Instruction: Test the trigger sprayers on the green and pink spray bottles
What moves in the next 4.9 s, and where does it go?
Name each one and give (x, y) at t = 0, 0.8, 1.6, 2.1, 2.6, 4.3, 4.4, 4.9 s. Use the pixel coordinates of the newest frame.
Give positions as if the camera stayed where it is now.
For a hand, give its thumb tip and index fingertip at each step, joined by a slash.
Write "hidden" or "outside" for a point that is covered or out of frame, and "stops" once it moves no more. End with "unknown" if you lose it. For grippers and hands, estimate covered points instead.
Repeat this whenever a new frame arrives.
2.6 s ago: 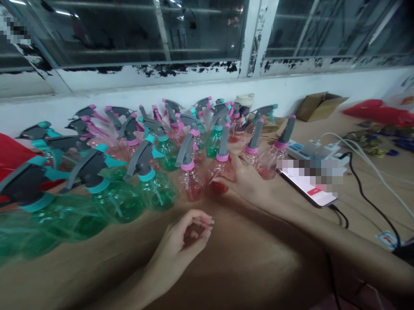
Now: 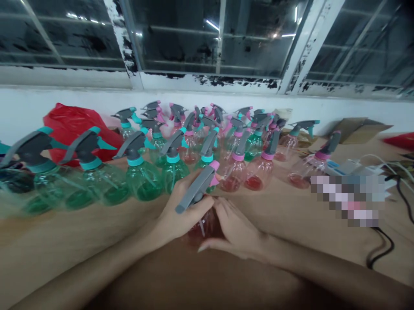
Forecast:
right hand: (198, 253)/(201, 202) (222, 235)/(213, 209) stops

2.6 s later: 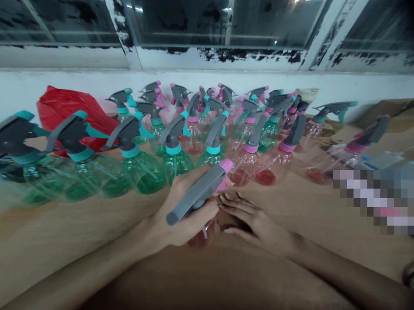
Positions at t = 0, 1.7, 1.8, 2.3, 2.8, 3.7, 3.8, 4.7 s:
left hand: (210, 197)/(206, 202) (212, 197)/(216, 196) (212, 196)/(218, 195) (211, 197)/(214, 199) (216, 197)/(227, 184) (212, 196)/(220, 194) (212, 197)/(219, 194) (214, 196)/(225, 190)

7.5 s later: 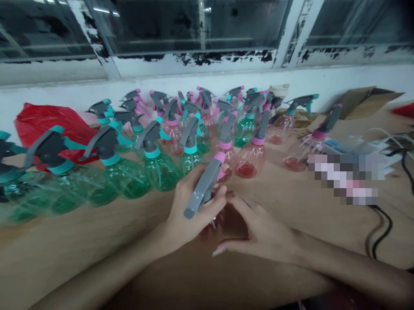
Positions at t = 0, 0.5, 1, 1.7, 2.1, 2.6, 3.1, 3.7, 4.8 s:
pink spray bottle with grey trigger head: (208, 203) (261, 192) (280, 155) (263, 147) stops
pink spray bottle with grey trigger head: (313, 143) (313, 143) (313, 143) (313, 143) (308, 137) (333, 152) (222, 195) (145, 216) (140, 216)
left hand: (222, 189)/(221, 181) (302, 204)/(279, 162) (247, 198)/(249, 189) (251, 191)/(252, 186) (257, 192)/(258, 187) (269, 191)/(269, 190) (236, 210)/(223, 156) (146, 210)/(140, 184) (143, 208)/(161, 198)
right hand: (219, 255)/(213, 197) (266, 221)/(262, 189) (287, 162)/(290, 143) (316, 138)/(313, 138) (310, 131)/(309, 130) (336, 148)/(332, 148) (224, 212)/(223, 197) (130, 244)/(140, 218) (184, 227)/(177, 210)

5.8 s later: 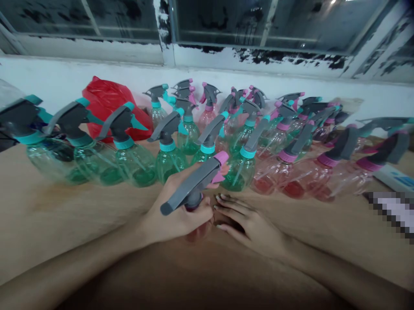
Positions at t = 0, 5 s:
left hand: (209, 200)/(220, 186) (207, 197)/(215, 180)

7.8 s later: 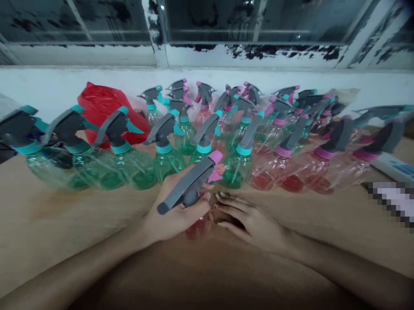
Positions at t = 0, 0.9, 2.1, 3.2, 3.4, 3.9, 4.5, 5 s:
pink spray bottle with grey trigger head: (193, 201) (198, 197) hidden (361, 164) (361, 164) (361, 164) hidden hidden
green spray bottle with grey trigger head: (38, 156) (38, 156) (38, 156) (38, 156) (38, 156) (38, 156) (29, 169) outside
left hand: (206, 195)/(217, 168) (213, 191)/(218, 181) (302, 234)/(319, 221) (288, 229)/(305, 220) (268, 230)/(283, 220) (108, 242)/(121, 227) (49, 171)/(23, 159) (20, 203)/outside
right hand: (223, 226)/(214, 207) (220, 246)/(215, 201) unknown

